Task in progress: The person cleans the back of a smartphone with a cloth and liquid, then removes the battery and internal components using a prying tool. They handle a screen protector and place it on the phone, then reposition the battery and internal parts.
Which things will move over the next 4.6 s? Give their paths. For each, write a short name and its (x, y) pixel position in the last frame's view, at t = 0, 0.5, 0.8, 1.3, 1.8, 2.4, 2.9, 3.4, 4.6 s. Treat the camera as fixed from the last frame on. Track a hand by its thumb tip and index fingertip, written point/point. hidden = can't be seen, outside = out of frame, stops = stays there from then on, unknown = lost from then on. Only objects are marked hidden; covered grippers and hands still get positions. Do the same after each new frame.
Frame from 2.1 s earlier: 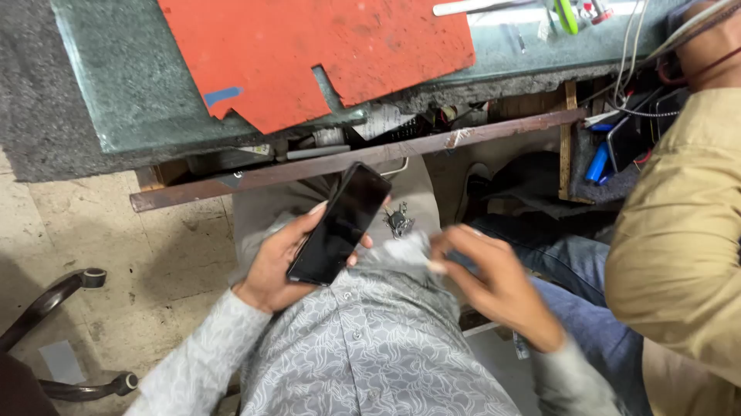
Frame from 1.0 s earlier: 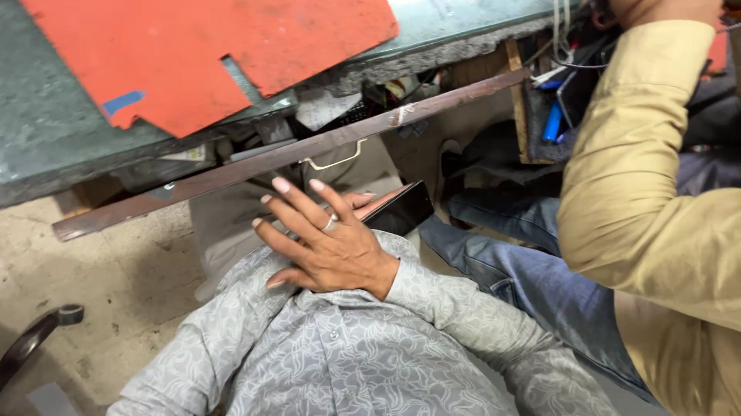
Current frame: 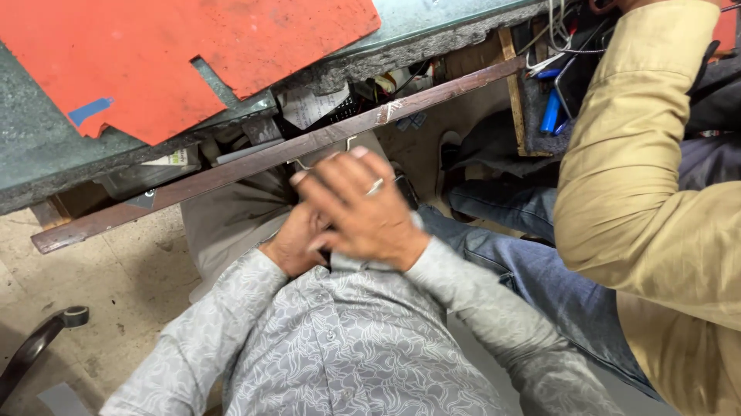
black Infinix smartphone: (402, 194) (380, 206) (323, 248) (392, 208) (400, 211) (425, 203) (325, 175) (248, 123) (186, 23)
left hand: (331, 187)/(360, 194) (328, 194)/(354, 184) (324, 220)/(343, 191) (346, 214)/(366, 199) (284, 207)/(316, 175) (408, 158)/(463, 163) (178, 65)/(352, 87) outside/(260, 31) (174, 218)/(169, 185)
right hand: (307, 241)/(302, 172) (263, 296)/(248, 226) (314, 224)/(325, 165) (279, 281)/(275, 207) (291, 266)/(295, 194) (314, 325)/(312, 291) (363, 241)/(411, 86) (271, 154)/outside (344, 121)/(339, 80)

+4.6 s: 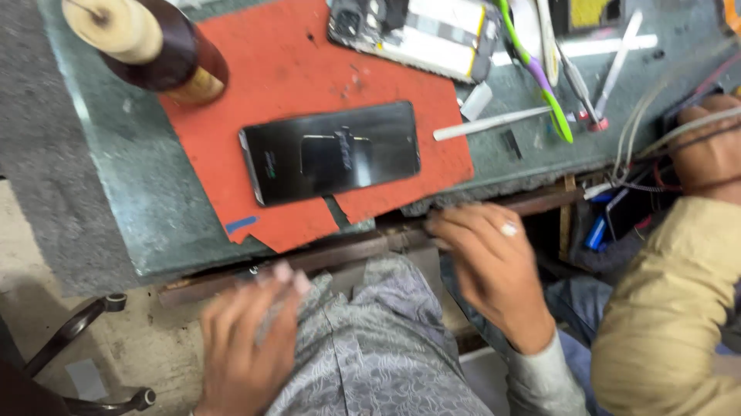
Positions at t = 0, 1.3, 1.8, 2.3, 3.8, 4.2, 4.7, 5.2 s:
yellow cleaning cloth: hidden (456, 225) (452, 237) (466, 235) (404, 267) (398, 277) (347, 308) (357, 299)
brown wooden drawer: (376, 245) (387, 300) (388, 311) stops
left hand: (290, 300)/(298, 280) (291, 317)/(302, 290) (270, 294)/(277, 270) (329, 295)/(337, 273) (373, 298)/(374, 259) (371, 300)/(370, 283) (345, 291)/(342, 266) (356, 315)/(349, 286)
right hand: (439, 247)/(445, 220) (473, 232)/(483, 224) (463, 238)/(465, 226) (478, 237)/(474, 216) (437, 283)/(430, 261) (415, 301)/(415, 281) (385, 317)/(378, 299) (380, 306)/(377, 284)

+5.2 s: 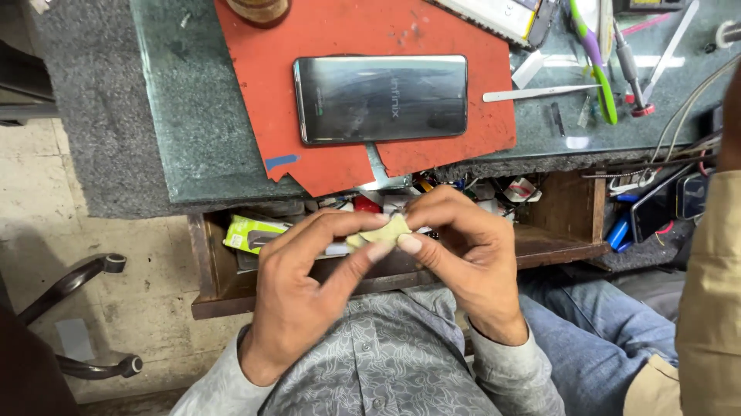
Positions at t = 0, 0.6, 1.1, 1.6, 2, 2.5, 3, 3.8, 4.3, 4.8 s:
yellow cleaning cloth: (382, 232) (399, 229) (458, 197) (468, 155) (430, 165) (422, 177) (419, 179) stops
brown bottle with needle cap: (257, 9) (257, 9) (257, 9) (283, 11) (271, 42) (285, 48) (286, 49) stops
left hand: (381, 247)/(376, 215) (385, 239)/(387, 220) (265, 97)/outside (280, 60)/outside (218, 71)/outside (250, 81)/(312, 18) (261, 88)/(315, 29) (262, 84)/(321, 15) (266, 88)/(324, 20) (263, 85)/(327, 24)
right hand: (404, 244)/(404, 222) (405, 244)/(406, 236) (465, 200)/(478, 196) (488, 147)/(497, 130) (459, 144)/(456, 120) (446, 155)/(441, 132) (442, 158)/(437, 135) (440, 160)/(431, 139) stops

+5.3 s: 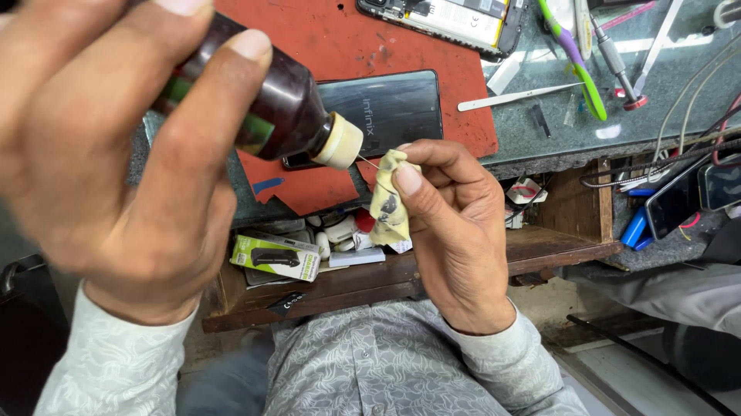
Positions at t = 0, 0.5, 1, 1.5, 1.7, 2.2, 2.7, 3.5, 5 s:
black Infinix smartphone: (364, 117) (364, 117) (364, 117) (363, 121) (361, 131) (362, 137) (370, 137) (363, 142) (363, 134)
yellow cleaning cloth: (390, 198) (440, 130) (363, 140) (415, 129) (409, 112) (345, 121) (297, 124) (440, 102) (293, 139)
brown bottle with needle cap: (249, 92) (244, 11) (238, 5) (247, 14) stops
left hand: (207, 117)/(242, 51) (275, 38)/outside (266, 53)/outside (313, 171)/(259, 76) (324, 187)/(264, 98) (319, 196)/(251, 92) (317, 200)/(256, 94) (320, 199)/(253, 96) (310, 205)/(232, 84)
right hand: (410, 175)/(405, 155) (433, 131)/(433, 122) (374, 140)/(360, 113) (406, 123)/(395, 102) (400, 119)/(402, 86) (349, 129)/(344, 100) (309, 127)/(301, 94) (440, 104)/(440, 88) (289, 137)/(280, 114)

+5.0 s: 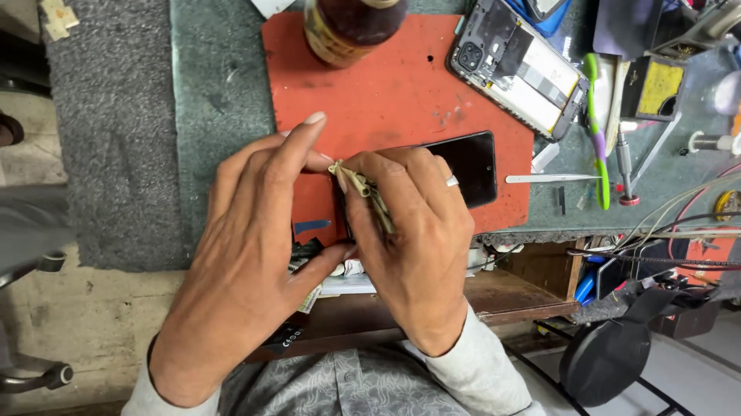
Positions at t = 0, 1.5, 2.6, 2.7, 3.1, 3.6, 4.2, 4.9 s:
black Infinix smartphone: (417, 185) (428, 192) (428, 194) (427, 190) (429, 190) (429, 191) (432, 190) (435, 186)
yellow cleaning cloth: (364, 193) (507, 218) (458, 223) (454, 223) (484, 223) (522, 223) (365, 227) (508, 214)
left hand: (352, 258)/(313, 116) (359, 263)/(339, 127) stops
right hand: (354, 185)/(359, 164) (490, 207)/(506, 196) (421, 266)/(413, 230) (495, 237)/(469, 213) (392, 265)/(377, 232) (518, 213)/(524, 209) (385, 246)/(392, 225) (509, 197)/(522, 193)

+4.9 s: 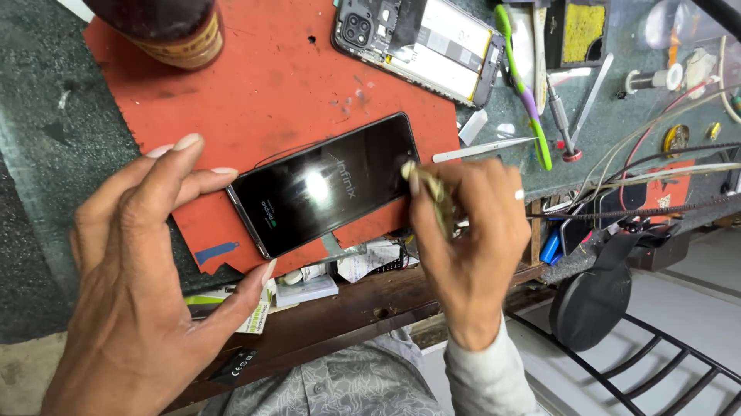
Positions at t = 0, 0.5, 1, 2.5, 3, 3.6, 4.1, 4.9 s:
yellow cleaning cloth: (430, 193) (359, 187) (408, 194) (557, 132) (568, 110) (568, 110) hidden hidden
brown bottle with needle cap: (162, 25) (162, 25) (162, 25) (162, 25) (162, 25) (162, 25) outside outside
left hand: (266, 278)/(187, 143) (267, 276)/(185, 145) (266, 275)/(185, 141) (288, 275)/(197, 157) (288, 257)/(198, 158) (211, 143)/outside outside unknown
right hand: (419, 177)/(427, 171) (348, 183)/(348, 168) (390, 183)/(397, 178) (568, 161)/(599, 116) (518, 147)/(536, 130) (546, 145)/(548, 162) outside outside

